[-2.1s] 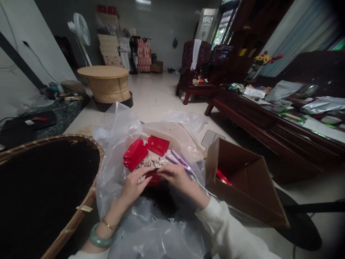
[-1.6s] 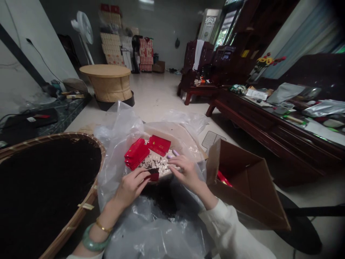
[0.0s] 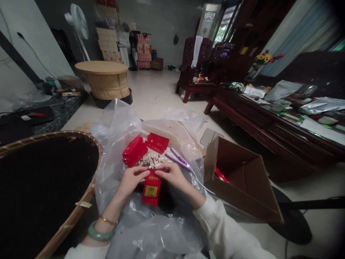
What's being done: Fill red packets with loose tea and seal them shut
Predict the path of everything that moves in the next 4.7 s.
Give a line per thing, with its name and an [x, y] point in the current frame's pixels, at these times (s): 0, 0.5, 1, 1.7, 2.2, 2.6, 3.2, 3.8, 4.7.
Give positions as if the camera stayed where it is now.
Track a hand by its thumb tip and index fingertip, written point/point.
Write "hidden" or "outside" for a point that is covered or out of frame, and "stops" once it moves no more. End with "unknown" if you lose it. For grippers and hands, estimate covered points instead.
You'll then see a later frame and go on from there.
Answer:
red tea packet with gold label: [151, 188] [155, 181] [157, 184] [154, 189] [151, 190] [153, 198] stops
purple heat sealer: [179, 159] [179, 159] [179, 159] [179, 159] [175, 157] [157, 181] [156, 178] [156, 176] [157, 174]
left hand: [152, 172]/[149, 169] [152, 173]/[150, 173] [154, 176]/[152, 176] [160, 182]/[158, 179] [156, 183]/[155, 178] [160, 189]/[157, 184] [160, 188]/[158, 182] [156, 175]/[153, 171] [156, 174]/[154, 171]
right hand: [154, 172]/[153, 169] [156, 173]/[156, 169] [157, 174]/[157, 174] [160, 166]/[159, 168] [171, 160]/[170, 152] [154, 185]/[151, 177] [154, 183]/[151, 175] [155, 180]/[151, 175] [155, 179]/[151, 175]

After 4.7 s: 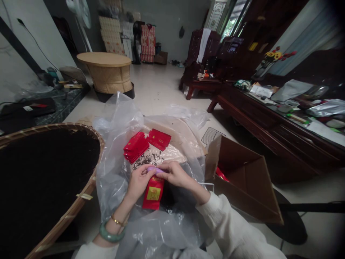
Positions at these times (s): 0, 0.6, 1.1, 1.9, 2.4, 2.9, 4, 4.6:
red tea packet with gold label: [154, 193] [153, 190] [150, 185] [152, 190] [223, 171] hidden hidden hidden
red tea packet with gold label: [159, 139] [159, 139] [159, 139] [159, 139] [159, 139] [156, 138] [149, 180] [150, 184]
purple heat sealer: [158, 170] [160, 169] [177, 157] [182, 160] stops
left hand: [157, 170]/[155, 168] [161, 175]/[155, 165] [154, 168]/[151, 170] [151, 172]/[152, 173] [142, 164]/[140, 161] [140, 166]/[140, 164] [145, 174]/[145, 172] [147, 176]/[148, 174]
right hand: [156, 175]/[152, 171] [156, 172]/[153, 169] [171, 158]/[171, 151] [163, 177]/[167, 180] [226, 167]/[232, 165] [157, 144]/[157, 147] [155, 169]/[152, 158] [154, 168]/[154, 166]

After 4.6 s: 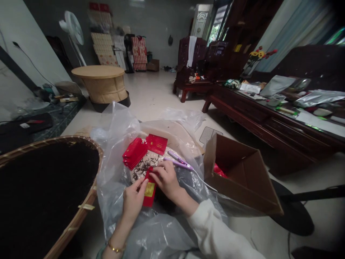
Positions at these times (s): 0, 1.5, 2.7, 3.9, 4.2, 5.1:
red tea packet with gold label: [149, 187] [150, 177] [149, 180] [141, 177] stops
left hand: [146, 180]/[147, 179] [146, 179]/[145, 175] [147, 183]/[149, 171] [143, 179]/[139, 168] [143, 179]/[139, 168] [146, 180]/[142, 167]
right hand: [153, 171]/[152, 169] [154, 174]/[159, 176] [149, 169]/[141, 184] [156, 199]/[147, 187] [161, 184]/[159, 179] [146, 174]/[142, 172]

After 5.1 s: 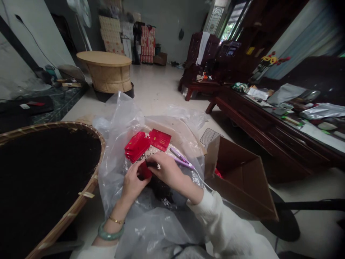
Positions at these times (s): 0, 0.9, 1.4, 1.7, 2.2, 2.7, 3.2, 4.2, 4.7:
red tea packet with gold label: [144, 170] [132, 168] [140, 170] [140, 170] [137, 170] [139, 173] [145, 177] [157, 179] [155, 180]
left hand: [148, 174]/[144, 160] [138, 171]/[130, 160] [146, 173]/[139, 160] [146, 172]/[138, 161] [141, 172]/[134, 162] [145, 176]/[137, 160] [148, 178]/[146, 171] [158, 197]/[158, 179] [155, 194]/[156, 184]
right hand: [149, 168]/[146, 165] [147, 180]/[141, 175] [151, 168]/[142, 163] [148, 165]/[144, 164] [142, 173]/[137, 164] [146, 174]/[143, 174] [152, 173]/[147, 168] [167, 184]/[166, 179] [167, 183]/[166, 182]

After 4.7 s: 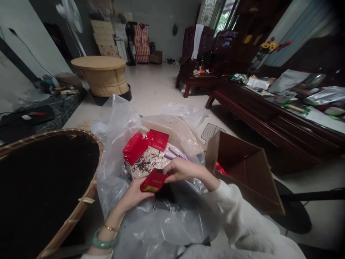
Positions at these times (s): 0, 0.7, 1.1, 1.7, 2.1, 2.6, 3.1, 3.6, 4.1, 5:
red tea packet with gold label: [154, 181] [152, 179] [152, 180] [152, 189] [149, 187] [142, 187] [148, 194] [148, 189] stops
purple heat sealer: [177, 155] [177, 155] [177, 155] [177, 155] [178, 158] [173, 158] [153, 174] [151, 170] [153, 169] [174, 158]
left hand: [154, 196]/[156, 185] [154, 191]/[154, 179] [155, 190]/[155, 179] [153, 173]/[151, 173] [159, 181]/[154, 174] [150, 179]/[147, 175] [158, 186]/[154, 178] [149, 169]/[150, 168] [150, 169]/[149, 168] [151, 169]/[150, 171]
right hand: [164, 184]/[163, 183] [158, 176]/[161, 175] [157, 179]/[159, 174] [151, 172]/[156, 176] [164, 159]/[163, 156] [170, 163]/[170, 155] [151, 180]/[149, 175] [152, 176]/[149, 172] [152, 175]/[150, 173] [154, 167]/[155, 161]

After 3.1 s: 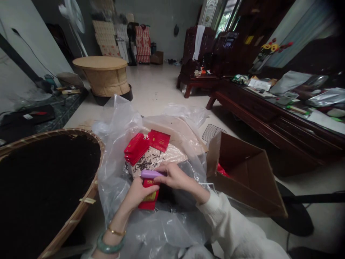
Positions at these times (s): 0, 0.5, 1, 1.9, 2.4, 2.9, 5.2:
red tea packet with gold label: [149, 194] [149, 190] [149, 189] [149, 188] [153, 188] [150, 193] hidden
purple heat sealer: [155, 175] [153, 170] [154, 170] [178, 152] stops
stack of red packets: [136, 148] [136, 148] [136, 148] [136, 148] [136, 148] [136, 148] [145, 159]
left hand: [159, 186]/[155, 178] [151, 170]/[151, 168] [152, 169]/[151, 168] [153, 169]/[151, 171] [144, 167]/[144, 167] [148, 168]/[149, 171] [148, 158]/[148, 155]
right hand: [153, 180]/[150, 176] [153, 176]/[150, 173] [153, 175]/[151, 174] [156, 167]/[156, 161] [157, 168]/[158, 173] [155, 174]/[155, 179] [164, 154]/[159, 148]

